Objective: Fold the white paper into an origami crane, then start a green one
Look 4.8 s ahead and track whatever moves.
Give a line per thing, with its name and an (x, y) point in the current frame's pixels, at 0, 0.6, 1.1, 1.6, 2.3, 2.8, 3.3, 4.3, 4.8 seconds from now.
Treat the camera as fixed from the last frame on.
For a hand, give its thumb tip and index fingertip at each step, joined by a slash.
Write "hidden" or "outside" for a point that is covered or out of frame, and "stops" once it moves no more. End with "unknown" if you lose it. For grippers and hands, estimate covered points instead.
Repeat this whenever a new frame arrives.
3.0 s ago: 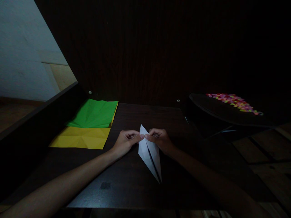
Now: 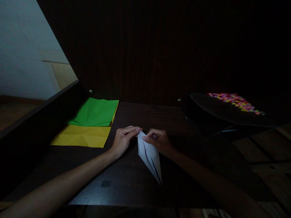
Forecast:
white folded origami paper: (149, 154) (148, 154) (146, 152) (147, 151) (146, 152) (144, 149) (145, 145) stops
left hand: (140, 129)/(143, 132) (146, 134)/(144, 137) (142, 132)/(142, 136) (142, 132)/(142, 136) (144, 136)/(144, 140) (144, 136)/(143, 138) (141, 148)/(140, 141) (138, 149)/(141, 136) (141, 148)/(142, 133)

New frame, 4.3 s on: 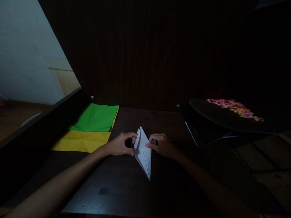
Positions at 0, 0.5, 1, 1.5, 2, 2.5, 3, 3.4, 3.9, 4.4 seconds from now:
left hand: (137, 155)/(140, 142) (140, 154)/(141, 139) (142, 151)/(135, 147) (142, 145)/(137, 149) (143, 145)/(137, 150) (144, 147)/(140, 151) (145, 148)/(139, 152) (146, 149)/(142, 152) (144, 146)/(144, 144) (145, 147)/(146, 149)
right hand: (147, 145)/(151, 146) (146, 146)/(150, 146) (145, 149)/(152, 147) (144, 148)/(154, 148) (143, 146)/(153, 147) (142, 142)/(146, 145) (142, 141)/(144, 143) (144, 141)/(144, 143) (146, 140)/(146, 142) (146, 143)/(146, 144)

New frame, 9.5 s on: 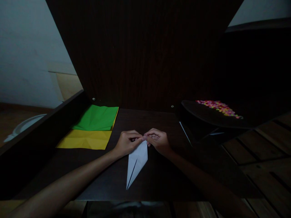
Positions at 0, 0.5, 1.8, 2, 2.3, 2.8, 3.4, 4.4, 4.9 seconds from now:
white folded origami paper: (138, 159) (137, 160) (139, 160) (139, 160) (140, 161) (139, 157) (142, 153) (140, 155) (141, 149)
left hand: (145, 138)/(145, 140) (146, 140)/(145, 140) (146, 140)/(147, 141) (146, 141)/(146, 143) (147, 142)/(147, 145) (145, 141)/(144, 143) (144, 142)/(142, 146) (145, 141)/(143, 143) (141, 139)/(141, 140)
right hand: (143, 139)/(145, 137) (145, 136)/(146, 139) (145, 135)/(146, 138) (144, 137)/(145, 139) (145, 137)/(145, 141) (146, 135)/(146, 139) (149, 131)/(151, 134) (145, 135)/(145, 139) (143, 139)/(146, 143)

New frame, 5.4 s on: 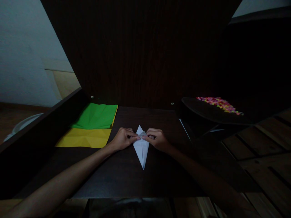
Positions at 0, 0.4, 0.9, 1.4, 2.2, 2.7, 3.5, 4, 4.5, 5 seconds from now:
white folded origami paper: (141, 147) (142, 144) (142, 145) (142, 144) (140, 142) (138, 138) (143, 135) (144, 133) (143, 136) (145, 134)
left hand: (141, 138)/(140, 141) (139, 138)/(139, 130) (139, 140)/(143, 132) (141, 154)/(142, 130) (141, 155)/(142, 129) (141, 148)/(142, 139) (139, 138)/(143, 136) (138, 140)/(143, 137) (139, 141)/(144, 138) (139, 138)/(142, 136)
right hand: (142, 137)/(145, 141) (143, 136)/(144, 130) (143, 139)/(139, 132) (146, 156)/(140, 129) (148, 148)/(141, 132) (145, 141)/(141, 136) (144, 136)/(145, 136) (145, 138)/(144, 138) (147, 139)/(144, 140) (147, 135)/(146, 135)

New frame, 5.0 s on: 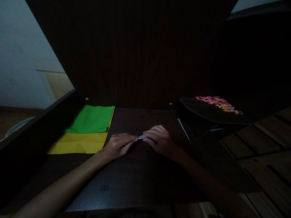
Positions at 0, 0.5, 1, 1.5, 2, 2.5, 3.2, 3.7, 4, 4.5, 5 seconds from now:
white folded origami paper: (142, 137) (141, 140) (139, 142) (138, 144) (140, 140) (139, 139) (139, 143) (139, 144) (138, 144) (138, 146) (138, 147)
right hand: (145, 139)/(143, 138) (146, 139)/(145, 141) (144, 140)/(143, 142) (143, 141)/(142, 143) (146, 137)/(145, 139) (147, 137)/(144, 135) (145, 140)/(142, 138) (144, 139)/(138, 136) (144, 142)/(139, 141) (140, 143)/(136, 139) (141, 144)/(137, 144)

